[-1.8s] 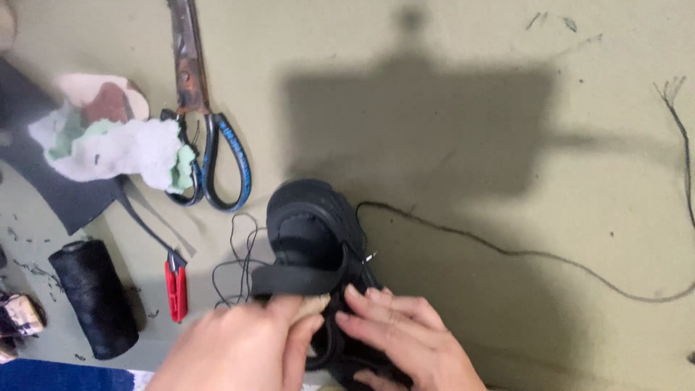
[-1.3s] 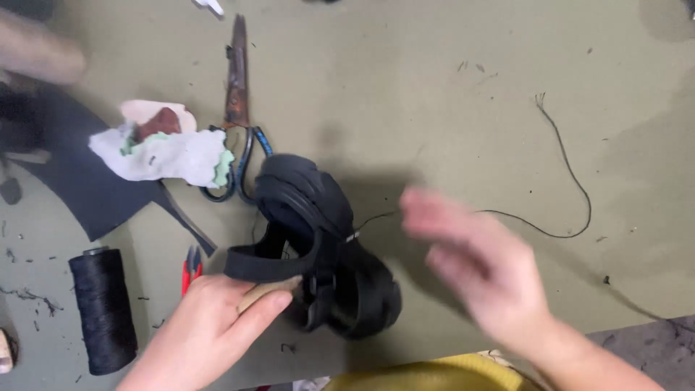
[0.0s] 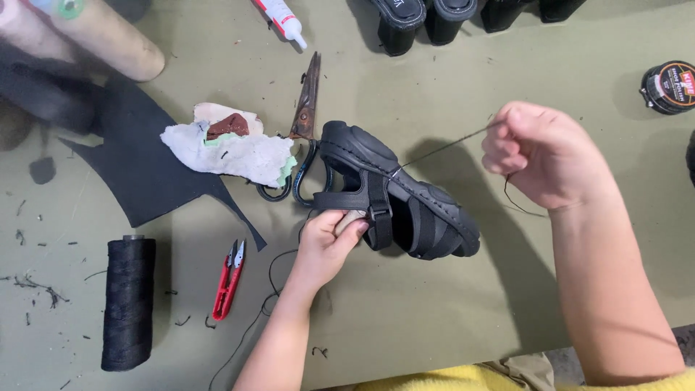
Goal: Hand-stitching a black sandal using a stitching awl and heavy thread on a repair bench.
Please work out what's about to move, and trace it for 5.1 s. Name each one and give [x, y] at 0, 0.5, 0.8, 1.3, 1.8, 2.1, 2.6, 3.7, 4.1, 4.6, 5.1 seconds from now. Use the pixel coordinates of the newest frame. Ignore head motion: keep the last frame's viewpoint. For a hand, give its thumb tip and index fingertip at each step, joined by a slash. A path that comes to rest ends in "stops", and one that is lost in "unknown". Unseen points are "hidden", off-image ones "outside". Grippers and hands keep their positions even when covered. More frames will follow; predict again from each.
black sandal: [393, 195] [392, 193] [394, 192] [392, 186] [388, 187] [384, 182] [384, 180] [379, 181] [369, 176] [371, 178] [375, 181]
wooden-handled stitching awl: [350, 220] [349, 219] [349, 215] [346, 208] [349, 209] [346, 204] [352, 200] [353, 200] [360, 200] [359, 203] [360, 210]
length of heavy black thread: [478, 133] [495, 74] [513, 52] [438, 91] [404, 145] [404, 143] [409, 141] [415, 125] [297, 275] stops
left hand: [361, 226]/[355, 236] [360, 225]/[360, 223] [360, 220]/[363, 213] [358, 218]/[350, 224] [360, 218]/[359, 208] [351, 206]/[344, 192] [346, 203]/[356, 193] [342, 203]/[358, 203] [350, 202]/[368, 214] [364, 212]/[362, 219] [365, 222]/[359, 219]
right hand: [508, 117]/[505, 138] [542, 43]/[527, 54] outside [467, 13]/[460, 15] [397, 144]/[387, 139] [403, 140]/[390, 135] [402, 143]/[397, 133] [411, 149]/[391, 152] [399, 177]/[398, 153] [396, 167]/[399, 153] [395, 166]/[398, 156]

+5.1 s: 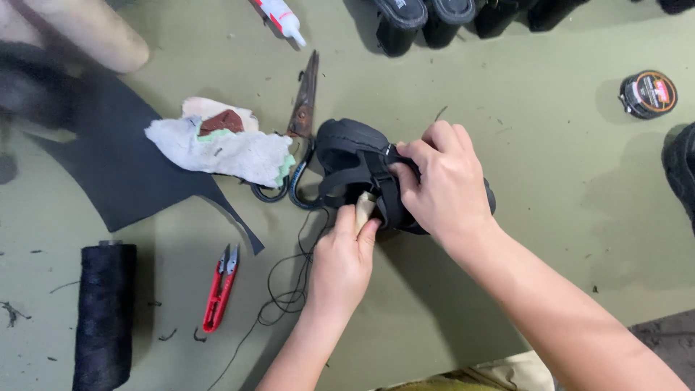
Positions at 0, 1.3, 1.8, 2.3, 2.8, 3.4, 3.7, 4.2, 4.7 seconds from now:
black sandal: [380, 178] [383, 174] [387, 174] [387, 176] [401, 160] [397, 170] stops
wooden-handled stitching awl: [364, 209] [365, 218] [364, 219] [369, 219] [367, 226] [366, 230] stops
length of heavy black thread: [288, 282] [287, 277] [290, 280] [290, 282] [294, 280] [288, 295] [288, 294] [282, 302] [283, 300]
left hand: [371, 220]/[362, 219] [357, 217]/[381, 234] [372, 233]/[362, 240] [372, 226]/[383, 242] [368, 237]/[380, 254] [370, 240]/[376, 258] [370, 240]/[363, 264] [371, 239]/[351, 264] [374, 241]/[350, 264]
right hand: [401, 163]/[404, 152] [400, 155]/[401, 148] [402, 159]/[402, 147] [406, 165]/[421, 127] [421, 150]/[436, 112] [414, 167]/[433, 130] [418, 167]/[424, 133] [426, 166]/[424, 133] [427, 167]/[427, 134]

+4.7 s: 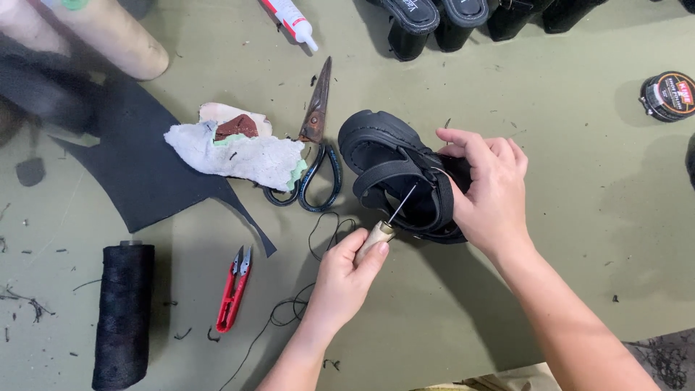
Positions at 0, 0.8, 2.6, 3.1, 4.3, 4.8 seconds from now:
black sandal: [407, 176] [407, 179] [442, 182] [414, 213] [400, 215] [426, 223]
wooden-handled stitching awl: [377, 237] [376, 238] hidden [333, 187] [312, 198] [325, 198]
length of heavy black thread: [293, 302] [293, 302] [333, 239] [215, 287] [209, 259] [226, 246]
left hand: [384, 244]/[360, 267] [385, 245]/[364, 265] outside [357, 194]/[341, 153] [337, 200]/[314, 163] [352, 203]/[335, 167]
right hand: [438, 171]/[438, 138] [436, 172]/[437, 140] [471, 184]/[483, 162] [442, 210]/[444, 193] [414, 181]/[438, 210] [435, 154]/[451, 192]

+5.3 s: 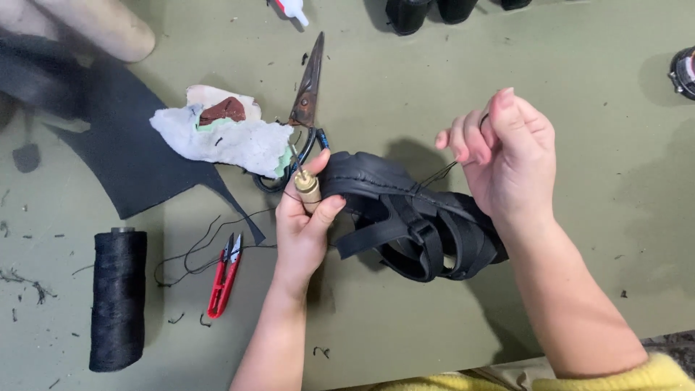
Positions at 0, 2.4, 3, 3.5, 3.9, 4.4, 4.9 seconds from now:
black sandal: [410, 217] [412, 228] [395, 220] [399, 214] [413, 197] [432, 179] [437, 181]
wooden-handled stitching awl: [307, 190] [305, 195] [307, 187] [306, 224] [294, 319] [346, 294] [330, 326]
length of heavy black thread: [440, 174] [546, 182] [564, 180] [586, 180] [352, 281] [333, 267] [375, 275]
left hand: [340, 198]/[324, 160] [334, 202]/[320, 161] [338, 194]/[322, 152] [335, 233]/[325, 207] [339, 314]/[341, 312] [385, 298]/[379, 308] [371, 325]/[364, 334]

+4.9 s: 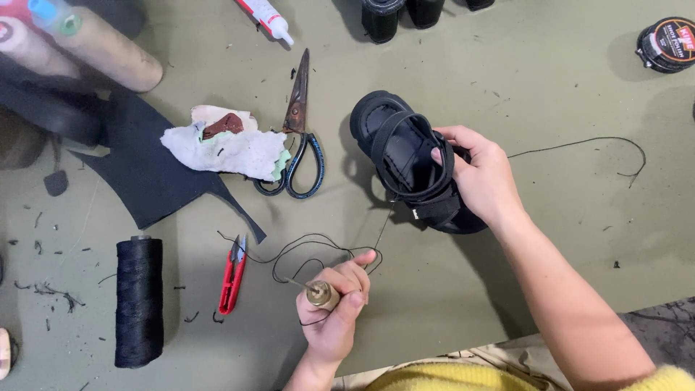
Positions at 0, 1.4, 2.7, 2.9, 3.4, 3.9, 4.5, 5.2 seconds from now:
black sandal: [416, 165] [389, 207] [386, 196] [386, 195] [384, 193] [384, 193] [389, 216] [392, 212]
wooden-handled stitching awl: [320, 294] [285, 184] [287, 178] [286, 177] [288, 176] [289, 175] [290, 189] [285, 187]
length of heavy black thread: [358, 248] [406, 180] [398, 164] [399, 162] [382, 149] [393, 138] [442, 149] [490, 156]
left hand: [357, 291]/[352, 301] [313, 186]/[303, 153] [310, 177]/[301, 153] [309, 177]/[301, 152] [311, 177]/[303, 152] [313, 176]/[303, 150] [319, 200]/[312, 164] [313, 192]/[306, 161]
right hand: [438, 152]/[427, 137] [407, 183]/[411, 187] [396, 163]/[425, 158] [401, 151]/[437, 164] [406, 97]/[429, 132] [434, 83]/[453, 126] [495, 140]/[490, 186] [620, 72]/[590, 112]

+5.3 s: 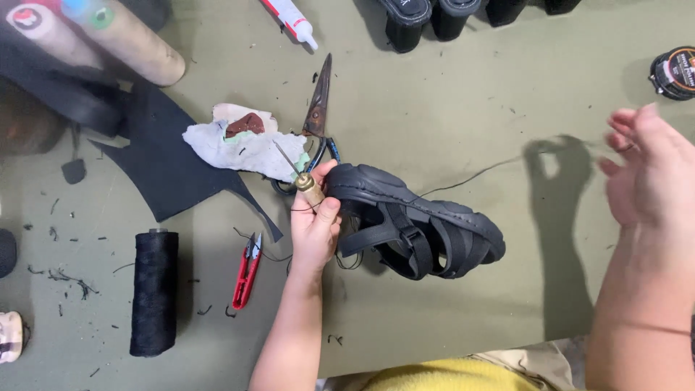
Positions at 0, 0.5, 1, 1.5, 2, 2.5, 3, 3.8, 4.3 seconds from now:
black sandal: [410, 220] [410, 216] [407, 216] [411, 216] [410, 215] [419, 208] [421, 209] stops
wooden-handled stitching awl: [309, 190] [309, 190] [309, 194] [310, 191] [315, 178] [289, 211] [186, 291] [398, 214] [396, 214]
length of heavy black thread: [505, 163] [524, 177] [517, 177] [475, 188] [494, 190] [520, 216] stops
left hand: [336, 197]/[330, 166] [336, 200]/[330, 167] [335, 201]/[327, 167] [337, 200]/[328, 166] [341, 181]/[333, 159] [309, 229]/[301, 196] [203, 313]/[185, 271] [398, 227]/[374, 235] [396, 229]/[372, 236]
right hand: [649, 109]/[632, 121] [423, 198]/[421, 198] [411, 188]/[417, 190] [453, 193]/[457, 196] [549, 186]/[550, 196] [456, 247]/[464, 202] [456, 248]/[465, 204] [456, 249]/[469, 210] [456, 248]/[467, 210]

